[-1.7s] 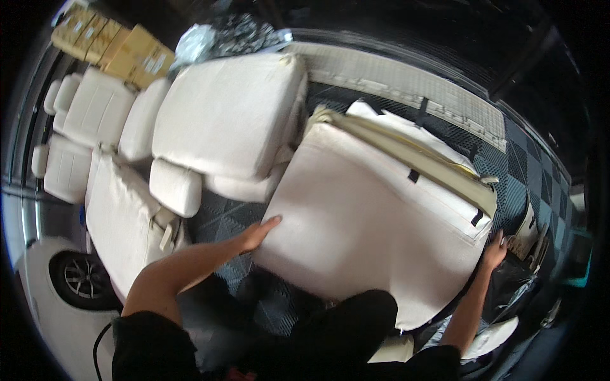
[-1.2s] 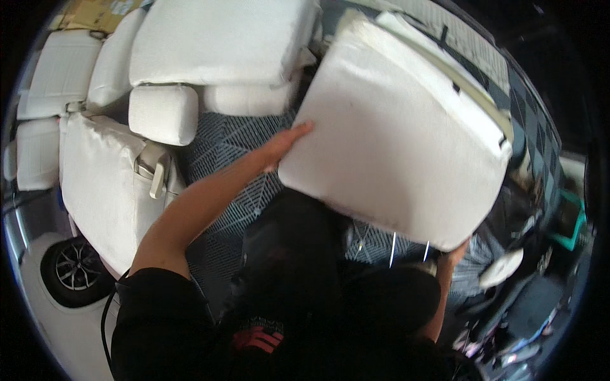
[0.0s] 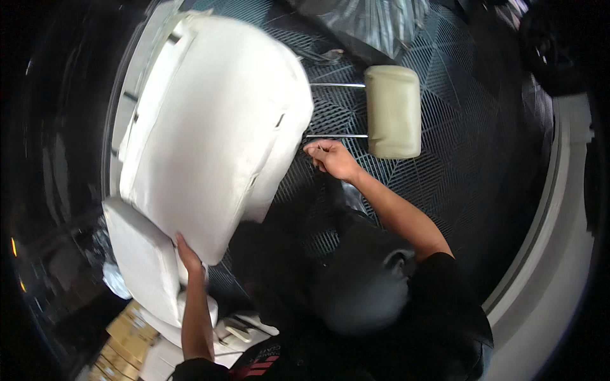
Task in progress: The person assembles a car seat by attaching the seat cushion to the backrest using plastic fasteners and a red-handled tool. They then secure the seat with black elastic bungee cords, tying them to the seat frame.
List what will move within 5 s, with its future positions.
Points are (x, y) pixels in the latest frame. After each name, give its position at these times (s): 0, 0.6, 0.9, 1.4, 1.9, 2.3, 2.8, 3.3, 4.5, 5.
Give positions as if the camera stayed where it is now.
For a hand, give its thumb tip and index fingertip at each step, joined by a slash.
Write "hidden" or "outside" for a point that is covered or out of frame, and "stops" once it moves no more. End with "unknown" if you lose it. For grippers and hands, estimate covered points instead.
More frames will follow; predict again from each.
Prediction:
beige folding car seat: (214, 138) (201, 139) (205, 132) (210, 122) (210, 118) (208, 117) (203, 116) (179, 107) (165, 95) (178, 107)
white fabric backrest cover: (205, 138) (197, 132) (203, 128) (209, 126) (207, 117) (204, 108) (177, 94) (122, 76) (85, 68) (105, 80)
left hand: (178, 232)/(186, 229) (166, 226)/(167, 230) (176, 207)/(159, 208) (231, 216)/(255, 188) (221, 204)/(232, 179) (205, 208)/(217, 181) (135, 225)/(151, 206) (51, 193)/(61, 181) (46, 116)/(56, 112) (127, 168)/(132, 170)
right hand: (310, 145)/(306, 148) (318, 127)/(314, 124) (275, 24)/(268, 28) (214, 12)/(228, 22) (214, 20)/(236, 17) (218, 23)/(237, 21) (218, 36)/(236, 20) (220, 40)/(237, 23) (225, 26)/(234, 11) (194, 41)/(206, 35)

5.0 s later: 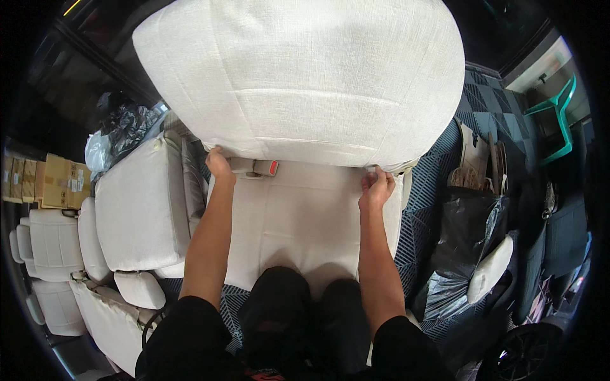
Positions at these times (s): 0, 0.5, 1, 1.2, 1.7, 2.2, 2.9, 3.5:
white fabric backrest cover: (305, 81) (309, 88) (311, 105) (305, 120) (297, 108) (307, 67) (224, 1) outside
left hand: (218, 146)/(218, 147) (229, 152)/(228, 152) (216, 148)/(220, 144) (208, 153)/(217, 152) (192, 122)/(203, 129) (167, 98)/(183, 99) (296, 40)/(300, 12) outside
right hand: (378, 168)/(386, 170) (381, 168)/(392, 171) (393, 176)/(393, 176) (404, 183)/(394, 177) (454, 152)/(445, 156) (458, 118)/(447, 120) (387, 35)/(400, 23) outside

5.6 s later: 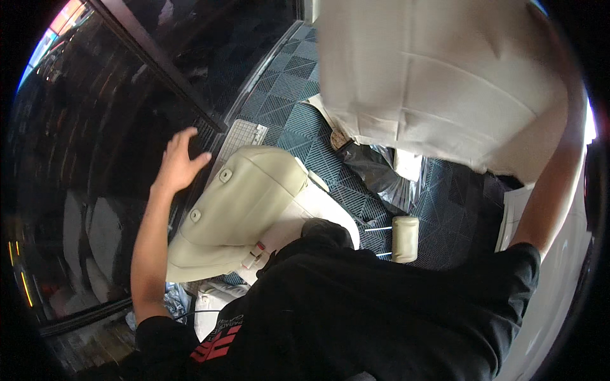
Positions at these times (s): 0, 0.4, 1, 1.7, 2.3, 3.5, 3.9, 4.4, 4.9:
beige folding car seat: (262, 217) (254, 220) (257, 229) (265, 231) (265, 231) (259, 225) (270, 223) (271, 231) (276, 240)
white fabric backrest cover: hidden hidden (409, 131) (407, 164) stops
left hand: (203, 156)/(190, 131) (182, 223)/(175, 226) (180, 239)/(175, 240) (294, 296)/(278, 297) (248, 280)/(238, 281) (277, 291)/(264, 296) (292, 309)/(292, 310) (285, 314)/(285, 302) (287, 321)/(287, 308)

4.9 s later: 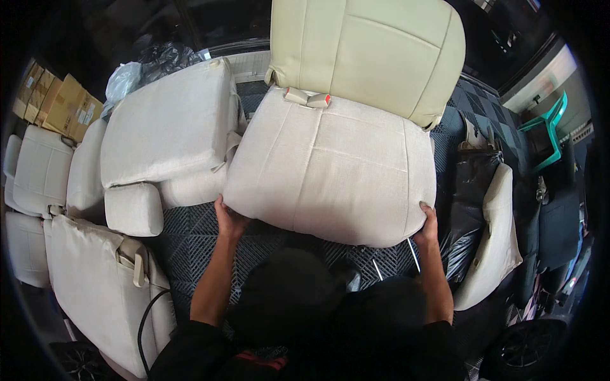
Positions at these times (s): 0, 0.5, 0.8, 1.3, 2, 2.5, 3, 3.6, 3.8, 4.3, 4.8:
beige folding car seat: (348, 119) (355, 119) (347, 108) (341, 118) (346, 79) (351, 85) (346, 77) (347, 72) (357, 75) (363, 77) (361, 82)
left hand: (216, 196)/(236, 190) (198, 152)/(207, 145) (195, 135)/(215, 123) (177, 153)/(200, 135) (212, 21)/(196, 26) (220, 33)/(186, 29) (240, 39)/(215, 9) (345, 21)/(343, 13) (360, 31)/(362, 18) (367, 28)/(359, 18) (353, 65)/(363, 46)
right hand: (422, 204)/(418, 195) (464, 156)/(447, 161) (467, 154)/(444, 151) (471, 171)/(455, 164) (486, 80)/(480, 82) (434, 156)/(432, 151) (398, 155)/(395, 143) (412, 113)/(411, 106) (430, 111)/(426, 107) (436, 119)/(432, 113) (380, 125)/(386, 117)

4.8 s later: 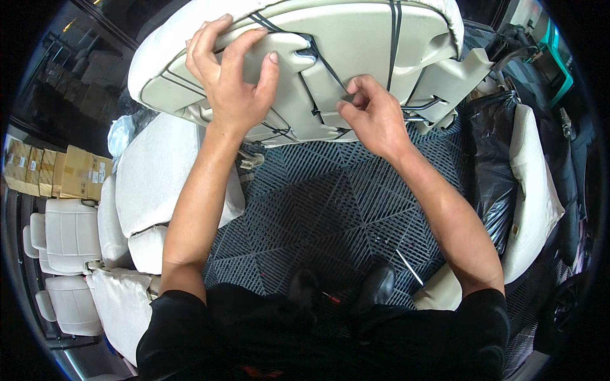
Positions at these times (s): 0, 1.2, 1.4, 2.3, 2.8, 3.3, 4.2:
beige folding car seat: (305, 67) (289, 69) (292, 88) (305, 95) (338, 75) (341, 74) (358, 53)
left hand: (272, 57)/(265, 33) (292, 74)/(311, 50) (283, 50)/(296, 31) (297, 52)/(306, 33) (277, 55)/(291, 35) (280, 62)/(299, 39) (260, 62)/(261, 38)
right hand: (345, 106)/(353, 94) (313, 107)/(321, 54) (322, 105)/(323, 60) (338, 148)/(343, 137) (312, 142)/(337, 134) (429, 137)/(452, 133) (448, 120)/(436, 115)

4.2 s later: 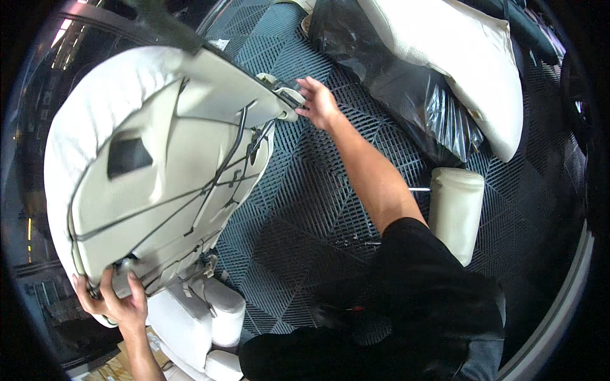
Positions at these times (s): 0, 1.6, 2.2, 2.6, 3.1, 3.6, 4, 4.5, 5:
beige folding car seat: (157, 167) (138, 219) (171, 180) (160, 179) (161, 171) (168, 174) (168, 167) (126, 255) (129, 256)
left hand: (123, 273)/(106, 268) (124, 269)/(113, 267) (177, 300)/(148, 287) (282, 165)/(247, 139) (276, 165)/(250, 138) (308, 255)/(308, 228) (146, 312)/(130, 304) (99, 299)/(82, 275) (93, 289)/(82, 272)
right hand: (308, 78)/(297, 81) (323, 98)/(319, 96) (324, 104)/(321, 96) (321, 101)/(317, 88) (321, 103)/(314, 91) (309, 90)/(318, 84) (307, 84)/(320, 83) unknown

